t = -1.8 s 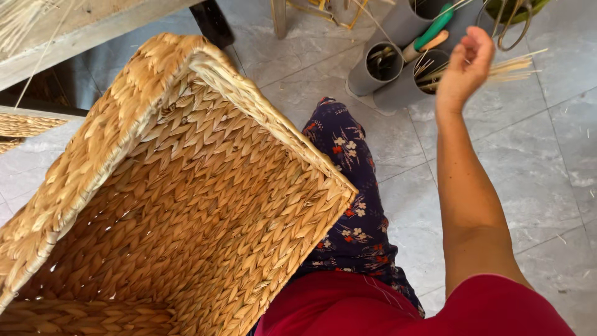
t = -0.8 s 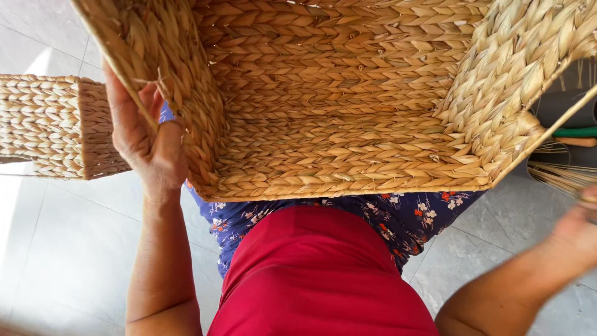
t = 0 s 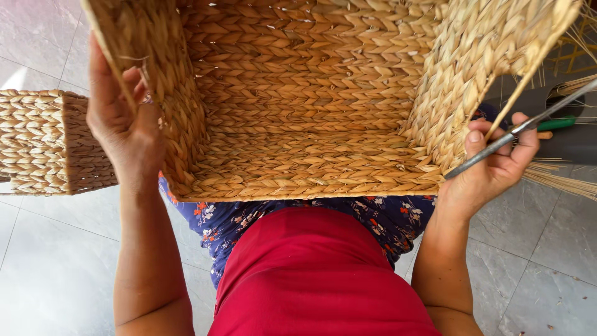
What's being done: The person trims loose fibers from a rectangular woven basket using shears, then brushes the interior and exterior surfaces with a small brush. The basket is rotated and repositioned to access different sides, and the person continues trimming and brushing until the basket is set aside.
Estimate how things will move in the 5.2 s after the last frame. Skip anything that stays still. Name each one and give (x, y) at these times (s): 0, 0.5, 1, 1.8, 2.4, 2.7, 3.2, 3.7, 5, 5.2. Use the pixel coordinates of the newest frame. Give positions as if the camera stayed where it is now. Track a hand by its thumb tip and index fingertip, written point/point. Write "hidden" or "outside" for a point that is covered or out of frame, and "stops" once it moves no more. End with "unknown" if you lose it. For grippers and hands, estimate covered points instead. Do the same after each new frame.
rectangular woven basket: (308, 93) (313, 89) (319, 109) (331, 128) (328, 132) (328, 133) (319, 132) (312, 135) (301, 128) (300, 126)
large metal shears: (527, 126) (484, 94) (488, 106) (315, 116) (309, 118) (307, 120) (341, 119) (329, 122) (359, 119) (353, 109)
left hand: (146, 94)/(100, 37) (183, 71)/(172, 23) (206, 80)/(216, 53) (263, 104)/(268, 96) (269, 107)/(267, 99) (270, 107)/(266, 99) (281, 98)/(284, 96) (284, 102)/(285, 101) (319, 106)/(323, 101) (316, 79)/(318, 72)
right hand: (472, 129)/(515, 121) (448, 107)/(480, 91) (459, 119)/(488, 102) (334, 138)/(326, 106) (325, 137)/(313, 109) (322, 140)/(307, 112) (351, 145)/(345, 114) (343, 144)/(335, 115) (357, 149)/(375, 117) (352, 140)/(367, 106)

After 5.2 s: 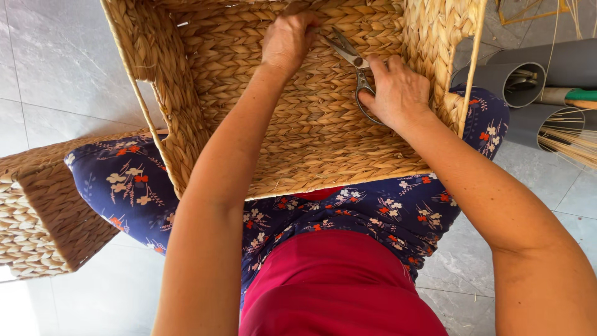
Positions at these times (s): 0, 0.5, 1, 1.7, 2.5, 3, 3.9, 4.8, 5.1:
rectangular woven basket: (303, 89) (295, 90) (297, 95) (293, 92) (294, 92) (291, 93) (297, 90) (283, 90) (277, 89)
large metal shears: (359, 63) (357, 67) (355, 64) (371, 96) (362, 107) (361, 109) (354, 111) (374, 104) (379, 102)
left hand: (314, 29)/(315, 21) (319, 23)/(315, 22) (321, 19)/(315, 20) (329, 60)/(329, 59) (329, 84)/(328, 76) (323, 68)/(326, 70) (316, 98)/(315, 94) (341, 57)/(347, 53) (371, 63)/(381, 56)
right hand: (361, 99)/(374, 57) (360, 100)/(372, 60) (359, 95)/(367, 59) (368, 130)/(386, 99) (368, 137)/(374, 102) (369, 135)/(375, 108) (370, 137)/(365, 105) (364, 134)/(388, 111) (365, 129)/(393, 119)

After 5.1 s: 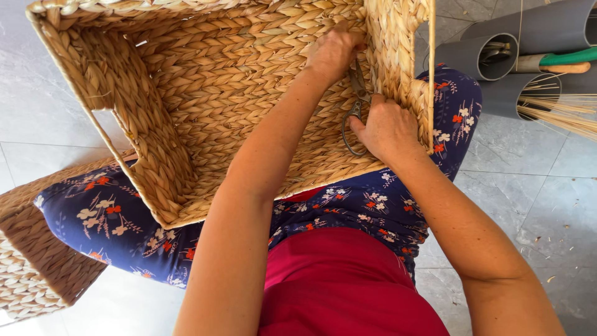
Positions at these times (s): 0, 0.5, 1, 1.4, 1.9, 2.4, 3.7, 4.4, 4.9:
rectangular woven basket: (252, 98) (250, 100) (249, 97) (250, 95) (292, 103) (292, 103) (287, 56) (285, 54) (287, 50)
large metal shears: (360, 93) (359, 90) (357, 89) (353, 90) (539, 115) (475, 54) outside outside outside
left hand: (348, 54)/(357, 46) (343, 51)/(347, 48) (348, 50)/(347, 50) (335, 30)/(337, 33) (292, 197)/(305, 188) (196, 110)/(198, 97) outside outside outside
right hand: (350, 122)/(377, 108) (348, 115)/(374, 102) (351, 111)/(371, 97) (348, 111)/(363, 89) (528, 113)/(545, 94) (446, 85)/(470, 55) outside outside (369, 10)/outside

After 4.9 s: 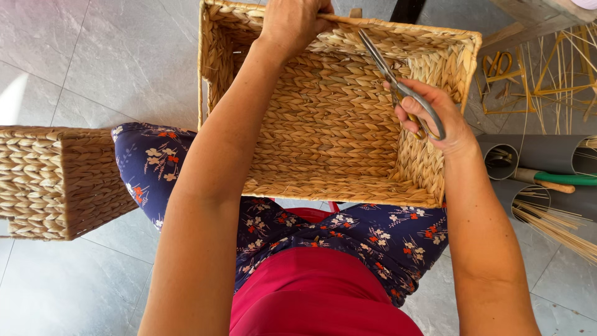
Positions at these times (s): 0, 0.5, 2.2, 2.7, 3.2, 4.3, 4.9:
rectangular woven basket: (331, 107) (328, 108) hidden hidden outside outside outside
rectangular woven basket: (58, 182) (58, 182) (58, 182) (58, 182) (58, 182) (18, 156) (38, 122)
large metal shears: (395, 84) (446, 127) (479, 86) (489, 101) (489, 87) (447, 57) (452, 72)
left hand: (334, 24)/(328, 15) (322, 23)/(314, 14) unknown
right hand: (404, 100)/(389, 86) (463, 158)/(436, 127) (482, 106)/(468, 96) (495, 124)/(474, 114) (499, 111)/(477, 103) (452, 78)/(436, 66) (457, 93)/(441, 73)

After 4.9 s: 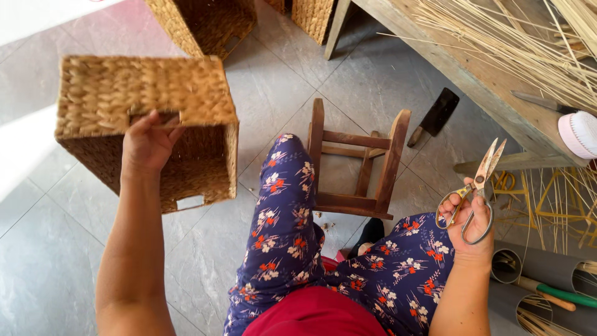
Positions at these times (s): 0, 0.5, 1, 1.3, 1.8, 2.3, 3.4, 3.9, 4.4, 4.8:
rectangular woven basket: (149, 126) (189, 81) (221, 44) (246, 34) stops
large metal shears: (479, 182) (487, 197) (486, 197) (478, 193) (462, 192) (455, 196) (530, 256) (538, 259) (547, 264) (542, 260)
small wooden stool: (354, 168) (354, 168) (354, 168) (354, 168) (354, 168) (354, 168) (336, 162) (373, 178) (390, 162) (385, 141)
right hand: (481, 198)/(468, 181) (491, 216)/(475, 200) (494, 217)/(473, 199) (484, 213)/(465, 194) (461, 207)/(450, 186) (450, 211)/(446, 188) (530, 272)/(518, 244) (540, 280)/(527, 250) (552, 285)/(533, 252) (545, 282)/(526, 247)

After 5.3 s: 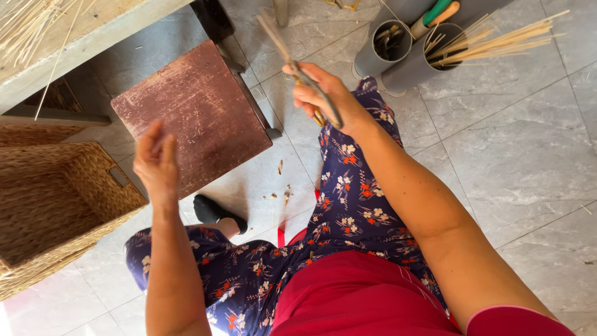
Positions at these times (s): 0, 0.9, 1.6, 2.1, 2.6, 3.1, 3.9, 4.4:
large metal shears: (297, 71) (217, 89) (226, 98) (227, 104) (228, 98) (222, 93) (229, 79) (234, 119)
yellow-handled scissors: hidden hidden hidden outside (340, 14) (378, 51) (391, 38) (391, 38)
left hand: (172, 136)/(161, 124) (220, 74)/(233, 78) (229, 89)/(236, 96) (227, 95)/(235, 105) (230, 87)/(236, 92) (228, 77)/(234, 79) (234, 52)/(240, 58) (241, 101)/(254, 108)
right hand: (293, 91)/(286, 71) (336, 50)/(336, 37) (335, 1)/outside outside/(339, 0) (353, 48)/(348, 47) (361, 83)/(358, 77) (385, 40)/(402, 24) (352, 104)/(347, 86)

